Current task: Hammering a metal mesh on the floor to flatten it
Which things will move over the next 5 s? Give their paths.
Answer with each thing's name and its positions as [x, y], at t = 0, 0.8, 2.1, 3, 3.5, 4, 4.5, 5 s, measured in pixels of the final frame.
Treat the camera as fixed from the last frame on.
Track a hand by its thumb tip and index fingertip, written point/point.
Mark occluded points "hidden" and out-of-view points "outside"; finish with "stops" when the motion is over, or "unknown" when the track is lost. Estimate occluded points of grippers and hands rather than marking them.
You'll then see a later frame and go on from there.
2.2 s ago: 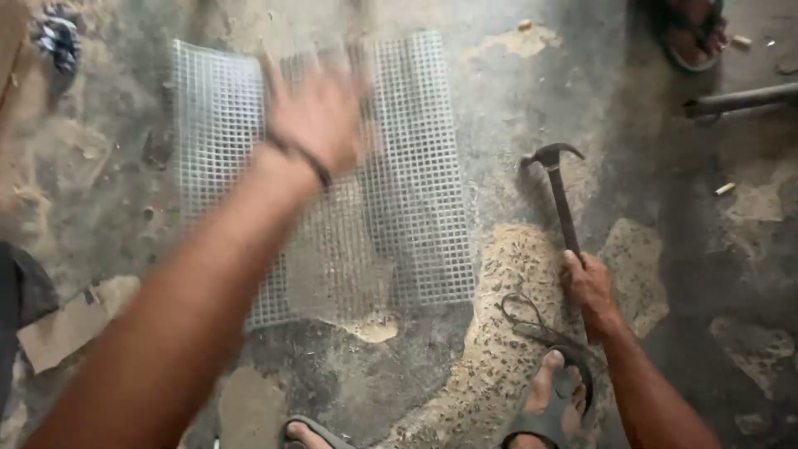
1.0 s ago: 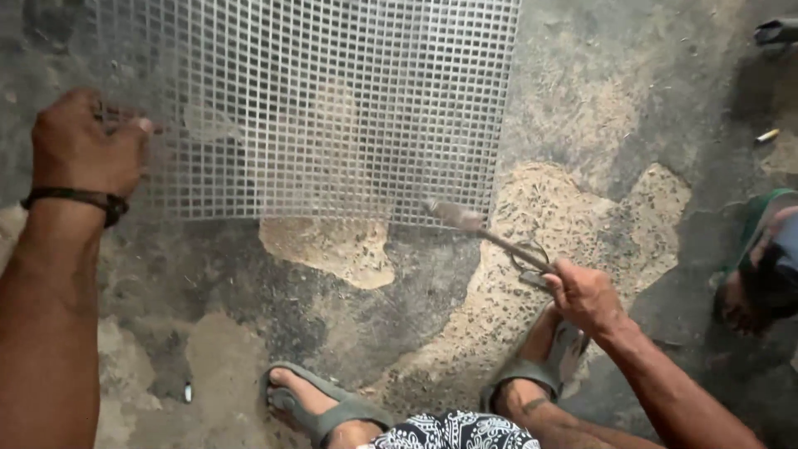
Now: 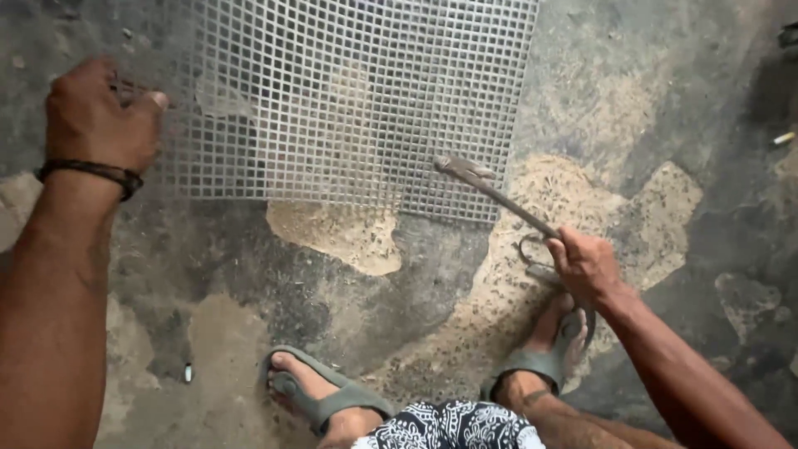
metal mesh sheet: [330, 75] [319, 68] [315, 37] [306, 26] [305, 26] [308, 22] stops
claw hammer: [514, 208] [506, 155] [526, 17] outside outside outside outside outside
left hand: [147, 97]/[121, 103] [146, 119]/[95, 76] [136, 140]/[109, 124] [135, 164]/[101, 142] [133, 157]/[86, 135] [136, 145]/[113, 139] [134, 148]/[76, 114] [144, 140]/[110, 125]
right hand: [549, 243]/[563, 248] [538, 189]/[544, 200] [560, 70]/[559, 91] outside/[558, 0] [573, 21]/[568, 41] [559, 30]/[557, 51] [570, 45]/[569, 63] [559, 54]/[564, 71]

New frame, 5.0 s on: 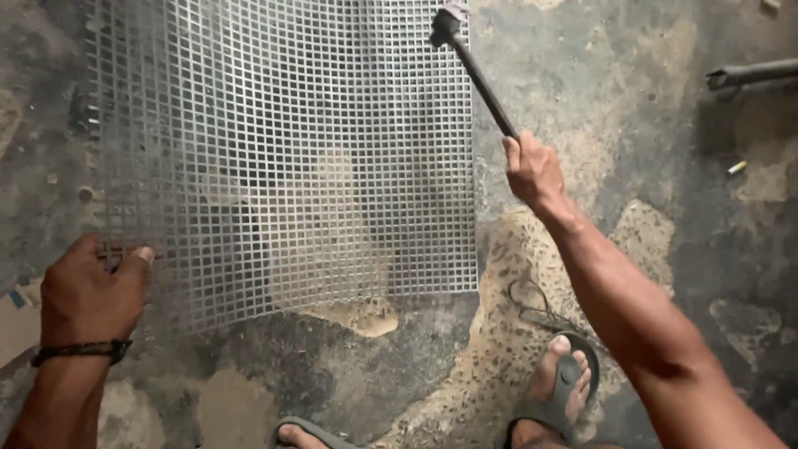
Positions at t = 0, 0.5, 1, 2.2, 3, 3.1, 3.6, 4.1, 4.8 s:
metal mesh sheet: [289, 135] [291, 133] [293, 132] [299, 127] [307, 125] [304, 123] [294, 125] [287, 125] [281, 124]
claw hammer: [483, 87] [489, 114] [496, 145] [510, 168] [502, 180] [505, 183] [508, 209] [507, 231] [497, 209]
left hand: [138, 257]/[108, 247] [142, 249]/[114, 237] [145, 239]/[112, 219] [152, 199]/[133, 203] [159, 164]/[137, 166] [156, 160]/[128, 155] [136, 147]/[121, 140] [119, 137]/[109, 128] [119, 142]/[108, 121]
right hand: [510, 140]/[518, 152] [518, 162]/[520, 176] [525, 189]/[528, 201] [538, 212]/[538, 226] [534, 226]/[538, 232] [537, 231]/[539, 233] [540, 246]/[540, 255] [542, 262]/[548, 270] [528, 243]/[532, 250]

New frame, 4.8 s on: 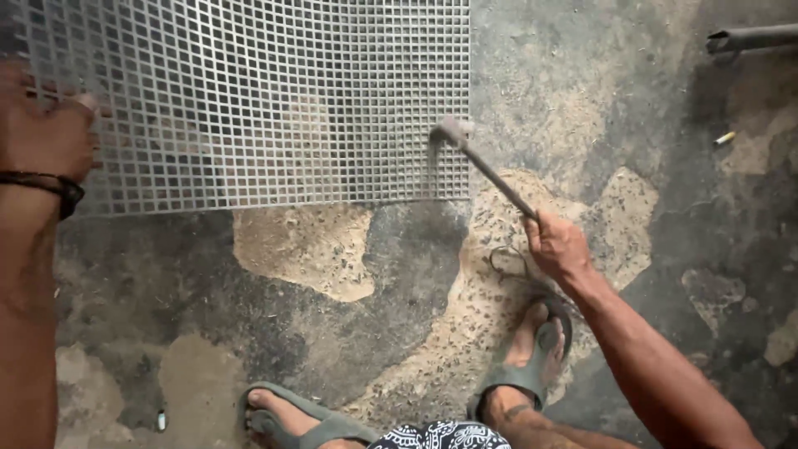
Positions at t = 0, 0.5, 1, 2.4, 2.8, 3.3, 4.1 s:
metal mesh sheet: [256, 75] [261, 76] [253, 76] [326, 103] stops
claw hammer: [499, 182] [501, 166] [518, 228] [511, 235] [508, 199] [505, 168] [500, 103]
left hand: [55, 92]/[37, 64] [78, 95]/[45, 70] [66, 110]/[47, 88] [180, 182]/[167, 174] [174, 180]/[157, 168] [174, 187]/[159, 181] [172, 206]/[157, 197]
right hand: [531, 221]/[533, 227] [533, 213]/[533, 225] [554, 261]/[564, 265] [545, 272]/[549, 277] [534, 233]/[536, 245] [532, 210]/[535, 220] [530, 150]/[535, 170]

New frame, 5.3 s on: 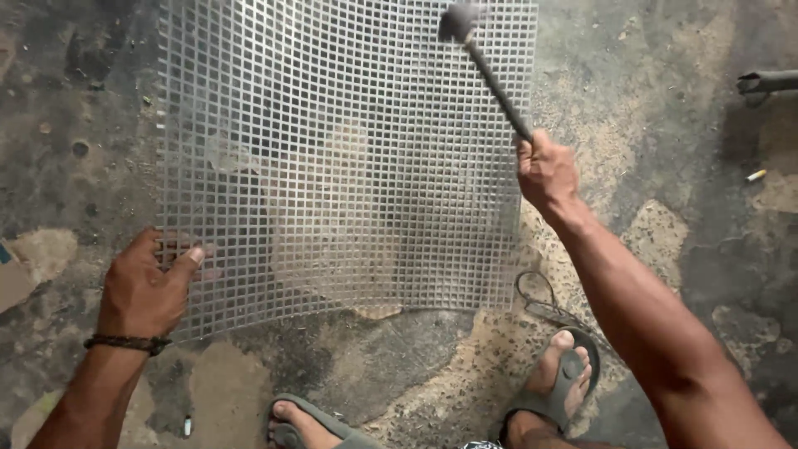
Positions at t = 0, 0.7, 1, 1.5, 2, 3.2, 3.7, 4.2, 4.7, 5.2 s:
metal mesh sheet: [343, 150] [342, 153] [344, 155] [343, 159] [344, 150] [355, 133] [365, 127] [367, 117] [391, 126] [406, 118]
claw hammer: [496, 90] [487, 62] [489, 61] [497, 39] [494, 66] [516, 156] [526, 211] [551, 251] [479, 151] [465, 121]
left hand: [194, 255]/[183, 254] [187, 268]/[171, 262] [187, 274]/[171, 263] [186, 277]/[177, 276] [187, 267]/[167, 252] [213, 243]/[208, 238] [234, 228]/[227, 226] [254, 222]/[255, 230] [306, 243]/[306, 242] [314, 234]/[315, 234]
right hand: [523, 134]/[524, 149] [521, 110]/[521, 124] [518, 104]/[516, 121] [516, 87]/[514, 98] [524, 115]/[525, 133] [544, 198]/[549, 212] [553, 246]/[560, 262] [571, 291]/[576, 306] [497, 201]/[503, 208] [487, 163]/[495, 170]

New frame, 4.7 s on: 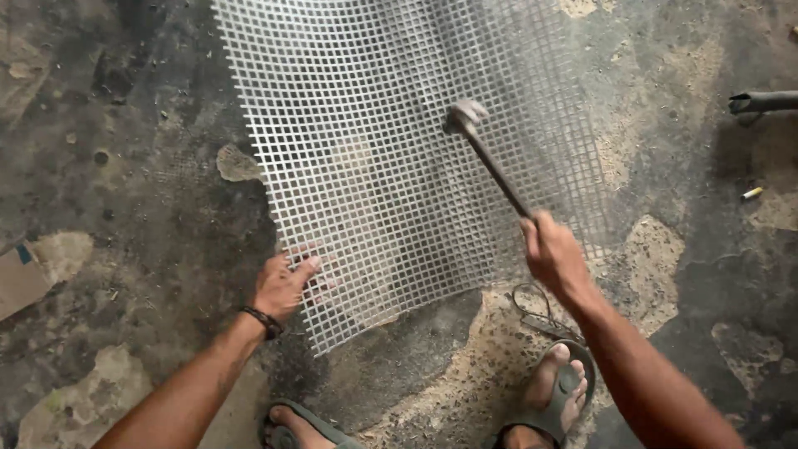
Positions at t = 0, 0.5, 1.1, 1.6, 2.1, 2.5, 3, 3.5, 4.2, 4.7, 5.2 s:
metal mesh sheet: [418, 150] [433, 143] [427, 140] [434, 147] [420, 152] [425, 157] [404, 154] [395, 143] [395, 144] [396, 147] [396, 158]
claw hammer: [501, 177] [488, 147] [486, 142] [501, 195] [528, 272] [535, 308] [551, 213] [512, 114] [503, 27] [517, 125] [527, 215]
left hand: [331, 258]/[330, 257] [338, 250]/[339, 250] [344, 246]/[343, 248] [342, 248]/[342, 255] [328, 250]/[329, 256] [327, 257]/[327, 256] [299, 248]/[298, 249] [296, 246]/[292, 247] [286, 253]/[291, 250] [285, 246]/[272, 269] [285, 247]/[281, 250]
right hand: [518, 226]/[522, 233] [508, 189]/[516, 195] [511, 191]/[519, 197] [529, 242]/[537, 248] [561, 320]/[569, 321] [573, 346]/[581, 348] [572, 264]/[573, 269] [529, 165]/[535, 173] [520, 70]/[518, 88] [537, 171]/[543, 182] [544, 262]/[551, 268]

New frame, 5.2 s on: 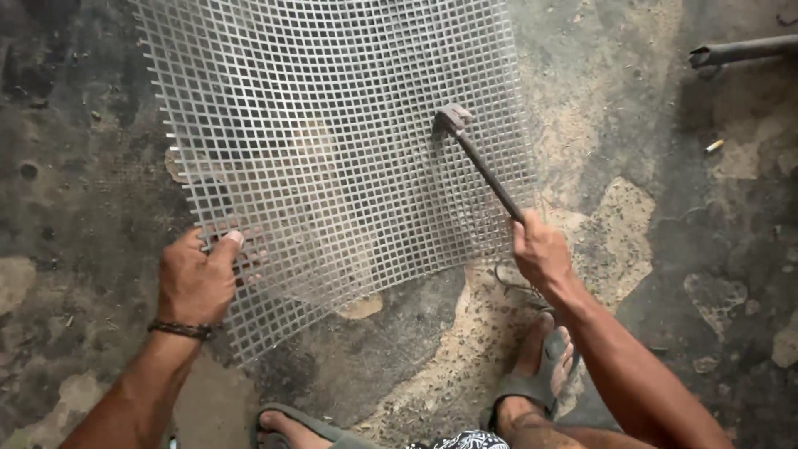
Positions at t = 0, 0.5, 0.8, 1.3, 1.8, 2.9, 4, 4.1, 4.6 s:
metal mesh sheet: [347, 135] [349, 116] [356, 109] [341, 102] outside [412, 74] [407, 72] [406, 69] [401, 74]
claw hammer: [491, 178] [511, 227] [536, 221] [581, 211] [635, 220] [605, 209] [307, 99] [302, 87] [327, 99]
left hand: [240, 241]/[239, 245] [228, 218]/[232, 215] [228, 210]/[229, 211] [192, 167]/[199, 150] [531, 313]/[544, 329] [399, 190]/[362, 129] [389, 184]/[366, 137] [392, 184]/[367, 138] [395, 180]/[369, 131]
right hand: [512, 224]/[519, 229] [535, 276]/[537, 288] [551, 280]/[544, 283] [576, 274]/[565, 282] [610, 280]/[598, 284] [603, 271]/[589, 272] [354, 135]/[370, 135] [353, 130]/[370, 131] [376, 139]/[393, 143]

